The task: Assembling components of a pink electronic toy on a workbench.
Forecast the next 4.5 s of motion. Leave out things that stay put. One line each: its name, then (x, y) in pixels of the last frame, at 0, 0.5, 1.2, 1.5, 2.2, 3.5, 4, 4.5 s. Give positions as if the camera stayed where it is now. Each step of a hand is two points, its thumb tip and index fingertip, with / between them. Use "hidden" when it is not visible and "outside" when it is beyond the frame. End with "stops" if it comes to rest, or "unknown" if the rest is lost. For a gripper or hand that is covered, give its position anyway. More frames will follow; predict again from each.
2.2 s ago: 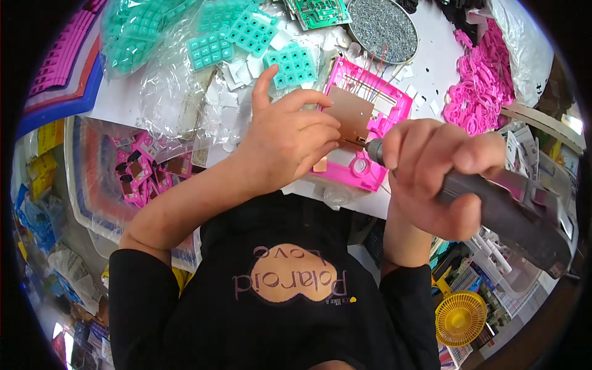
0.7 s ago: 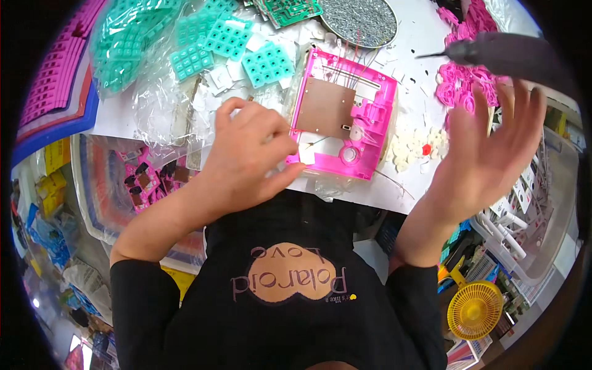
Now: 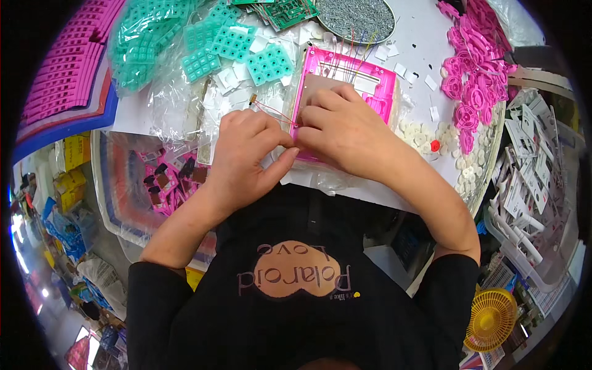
left hand: (288, 151)/(283, 146) (280, 143)/(274, 138) (310, 138)/(311, 137) (310, 142)/(310, 138) (298, 139)/(301, 136) (312, 131)/(315, 122) (309, 131)/(306, 125) (311, 132)/(309, 124)
right hand: (311, 143)/(309, 137) (315, 148)/(305, 135) (326, 139)/(327, 128) (325, 136)/(329, 128) (325, 135)/(332, 131) (325, 149)/(322, 137) (322, 149)/(320, 139) (327, 157)/(319, 141)

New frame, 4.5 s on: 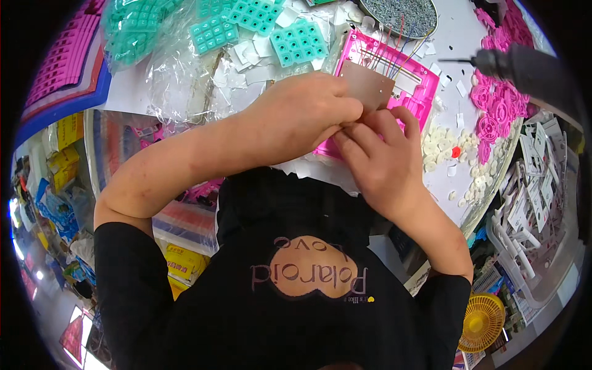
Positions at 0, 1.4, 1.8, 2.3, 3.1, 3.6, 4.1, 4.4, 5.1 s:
pink toy housing with brown circuit board: (379, 100) (378, 99) (384, 105) (378, 107) (379, 107) (383, 109) (381, 106) (380, 105) (385, 112)
small switch on red wires: hidden hidden (378, 102) (386, 163) (384, 173) (385, 170) (384, 169) (390, 171) (393, 171)
left hand: (339, 124)/(339, 116) (335, 79)/(333, 85) (360, 115)/(368, 101) (310, 150)/(330, 134) (309, 149)/(338, 126) (317, 156)/(348, 136) (346, 176)/(380, 165) (344, 182)/(385, 167) (356, 161)/(388, 142)
right hand: (353, 154)/(346, 136) (363, 161)/(342, 126) (385, 155)/(387, 125) (388, 168)/(396, 160) (385, 176)/(392, 175) (388, 174)/(397, 171) (385, 173)/(393, 169) (392, 176)/(395, 169) (406, 105)/(414, 110)

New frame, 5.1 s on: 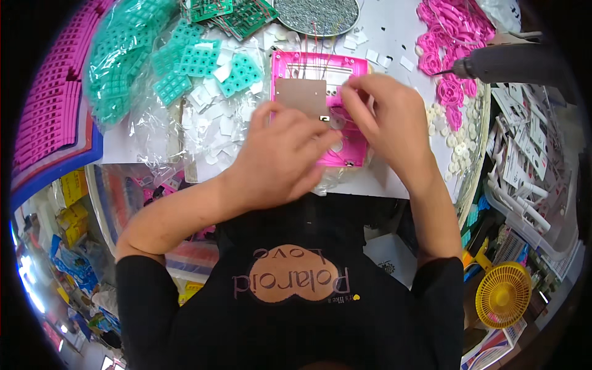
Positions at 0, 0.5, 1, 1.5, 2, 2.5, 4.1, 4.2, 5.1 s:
left hand: (313, 164)/(334, 137) (296, 112)/(299, 100) (312, 58)/(307, 53) (319, 66)/(319, 59) (324, 83)/(323, 82) (328, 89)/(322, 88) (319, 65)/(321, 59) (314, 67)/(317, 61) (254, 32)/(241, 28)
right hand: (342, 98)/(354, 100) (310, 72)/(318, 71) (326, 97)/(317, 76) (338, 95)/(338, 91) (337, 117)/(342, 115) (341, 114)/(339, 105) (341, 113)/(332, 91) (335, 116)/(330, 94) (361, 120)/(355, 98)

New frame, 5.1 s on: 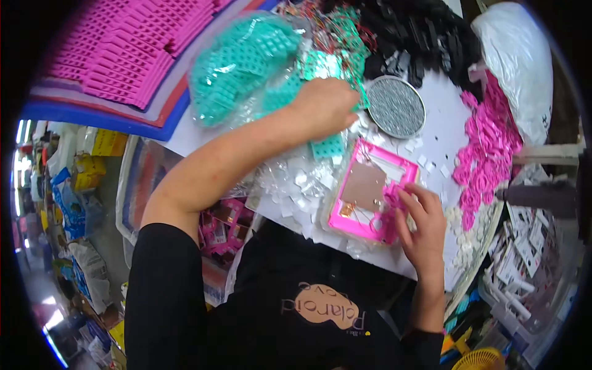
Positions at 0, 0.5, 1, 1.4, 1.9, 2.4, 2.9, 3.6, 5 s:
left hand: (352, 111)/(342, 103) (239, 56)/(235, 54) (256, 79)/(253, 76) (340, 115)/(338, 110) (359, 157)/(343, 154) (375, 172)/(375, 161) (378, 172)/(380, 166) (376, 166)/(377, 163) (374, 175)/(371, 174)
right hand: (403, 211)/(405, 194) (416, 205)/(418, 191) (361, 191)/(371, 165) (354, 200)/(359, 177) (374, 156)/(376, 145) (388, 163)/(385, 154) (389, 172)/(391, 162) (386, 196)/(394, 172) (432, 124)/(438, 112)

